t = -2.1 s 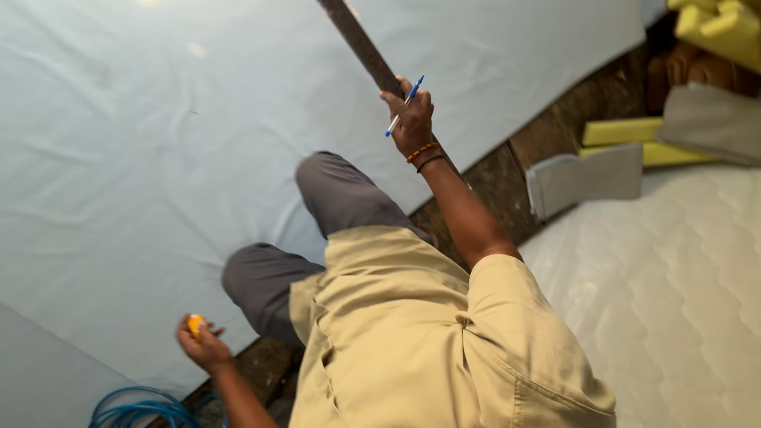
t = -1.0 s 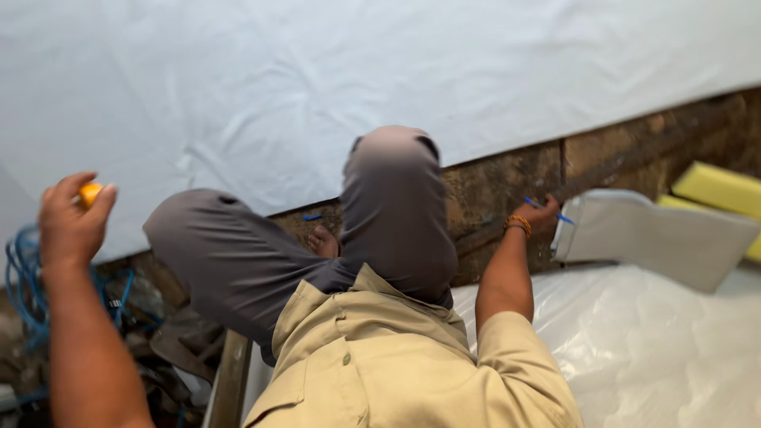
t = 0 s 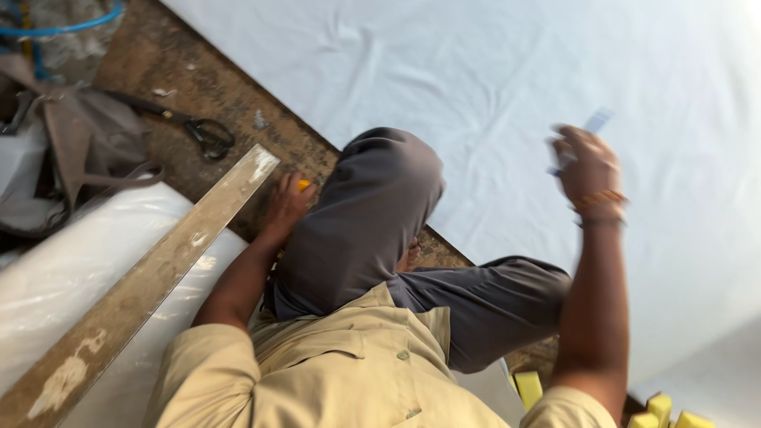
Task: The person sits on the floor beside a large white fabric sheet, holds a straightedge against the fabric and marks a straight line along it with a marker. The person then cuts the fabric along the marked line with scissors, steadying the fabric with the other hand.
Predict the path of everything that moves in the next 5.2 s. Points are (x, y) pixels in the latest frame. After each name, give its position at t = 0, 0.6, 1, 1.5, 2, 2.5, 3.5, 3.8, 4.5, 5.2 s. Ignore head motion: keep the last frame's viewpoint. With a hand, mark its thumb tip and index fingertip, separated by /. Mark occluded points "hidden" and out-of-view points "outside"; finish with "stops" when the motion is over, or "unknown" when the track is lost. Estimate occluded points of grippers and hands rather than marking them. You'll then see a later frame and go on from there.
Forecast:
wide paint-stained straightedge: (125, 303) (83, 368) outside outside outside outside outside outside outside outside
blue pen: (580, 143) (459, 116) (412, 104) (371, 102) (442, 76) (485, 73) (447, 45) (424, 45) (429, 112) (424, 109)
left hand: (307, 196)/(313, 184) (177, 276)/(135, 264) (145, 282)/(91, 272) (164, 211)/(115, 174) (118, 49)/(71, 15) (361, 46)/(355, 27) (390, 87)/(387, 58) (378, 62)/(371, 36) outside (347, 33)/(347, 18)
right hand: (559, 145)/(561, 136) (443, 127)/(446, 118) (401, 126)/(398, 116) (344, 134)/(335, 109) (419, 72)/(427, 57) (467, 54)/(475, 44) (406, 31)/outside (382, 38)/outside (401, 123)/(423, 79) (400, 123)/(419, 80)

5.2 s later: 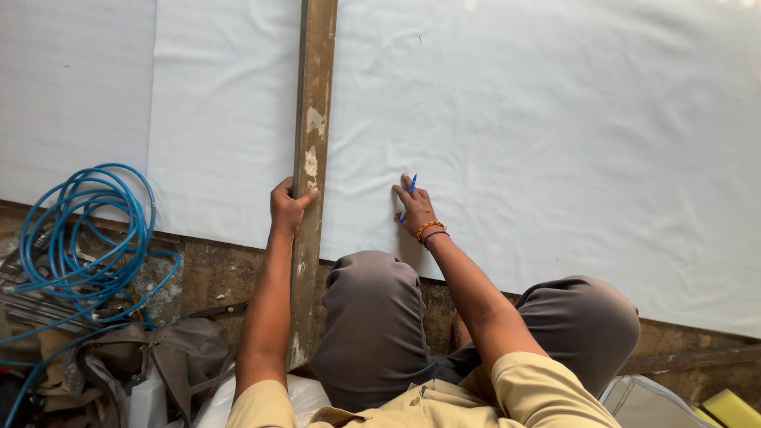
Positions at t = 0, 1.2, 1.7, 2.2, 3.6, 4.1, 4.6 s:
wide paint-stained straightedge: (316, 89) (360, 102) (357, 135) (337, 208) (328, 220) (332, 218) (346, 142)
blue pen: (408, 197) (408, 199) (410, 200) (407, 208) (338, 335) (344, 324) (366, 318)
left hand: (318, 186)/(314, 177) (375, 156)/(343, 120) (376, 163)/(338, 129) (351, 293)/(314, 268) (340, 290)/(308, 270) (342, 290)/(312, 270) (343, 284)/(315, 262)
right hand: (396, 218)/(390, 181) (395, 220)/(389, 182) (398, 219)/(392, 185) (402, 225)/(391, 197) (349, 350)/(340, 339) (356, 341)/(354, 337) (371, 324)/(372, 317)

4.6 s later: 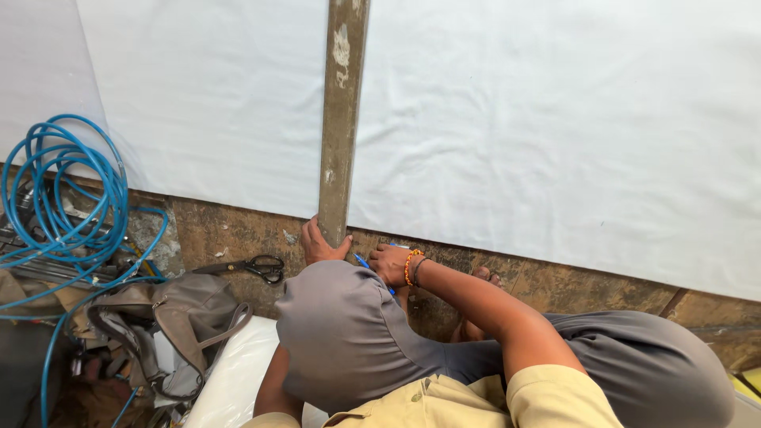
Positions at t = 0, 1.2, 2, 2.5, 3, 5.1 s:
wide paint-stained straightedge: (344, 65) (354, 52) (350, 118) (351, 120) (352, 111) (375, 56)
blue pen: (373, 273) (377, 232) (377, 236) (378, 236) (375, 231) (395, 146)
left hand: (349, 238)/(317, 215) (349, 246)/(321, 217) (350, 245)/(319, 219) (350, 246)/(320, 221) (346, 245)/(307, 223) (344, 110)/(361, 65)
right hand: (379, 280)/(380, 272) (383, 244)/(368, 233) (381, 239)/(368, 234) (382, 241)/(368, 234) (382, 247)/(362, 227) (393, 147)/(391, 134)

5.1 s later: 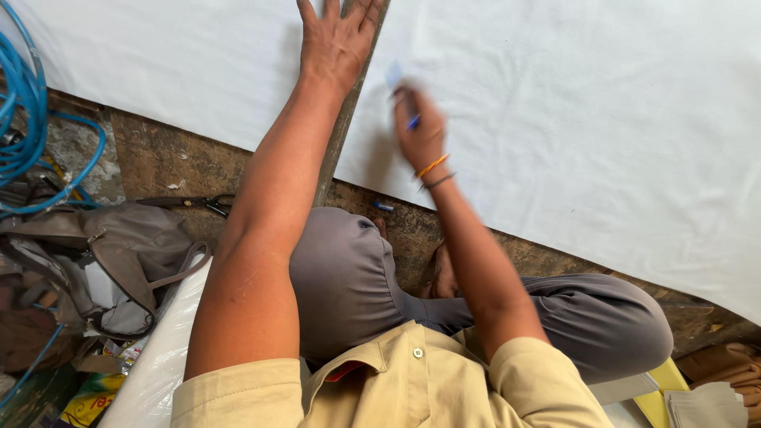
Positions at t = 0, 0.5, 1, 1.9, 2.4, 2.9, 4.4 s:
wide paint-stained straightedge: (360, 48) (360, 48) (360, 48) (360, 48) (360, 48) (360, 48) outside
blue pen: (404, 101) hidden hidden outside outside outside outside
left hand: (347, 41)/outside (343, 43)/outside (351, 72)/(368, 18) (341, 63)/(365, 25) outside outside outside

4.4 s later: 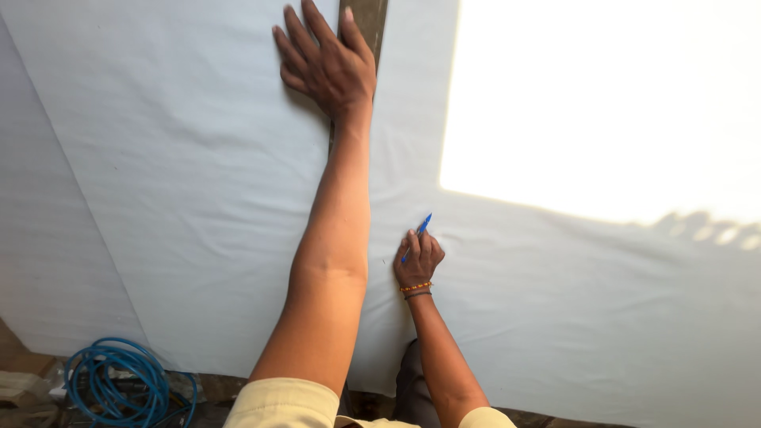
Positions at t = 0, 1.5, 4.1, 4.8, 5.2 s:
wide paint-stained straightedge: (365, 30) (334, 220) stops
blue pen: (417, 237) outside (422, 256) (422, 255) (427, 374)
left hand: (349, 13)/outside (355, 45)/(320, 28) unknown
right hand: (405, 231)/(410, 218) outside (417, 263)/(410, 256) (415, 264)/(407, 253) (434, 384)/(428, 381)

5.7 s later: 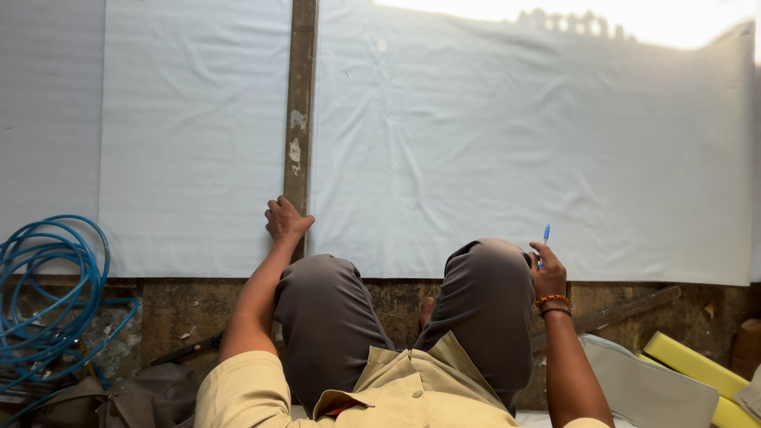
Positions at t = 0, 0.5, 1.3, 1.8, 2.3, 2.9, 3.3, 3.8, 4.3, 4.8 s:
wide paint-stained straightedge: (301, 89) (240, 93) (448, 69) (506, 101) (488, 127) (482, 131) (477, 189) (469, 194) (469, 195) (469, 186)
blue pen: (543, 246) (564, 204) (568, 203) (532, 248) (503, 285) (491, 282) (498, 284) (485, 288) stops
left hand: (311, 219)/(279, 196) (244, 196)/(203, 166) (476, 92)/(439, 74) (524, 157)/(489, 138) (498, 209)/(466, 186) (491, 211)/(461, 184) (487, 211)/(458, 185) (483, 213)/(451, 184) stops
right hand: (533, 252)/(533, 242) (544, 210)/(541, 199) (525, 227)/(532, 208) (493, 267)/(524, 237) (463, 299)/(491, 280) (458, 291)/(482, 274) (464, 289)/(492, 275) (453, 293)/(483, 278) stops

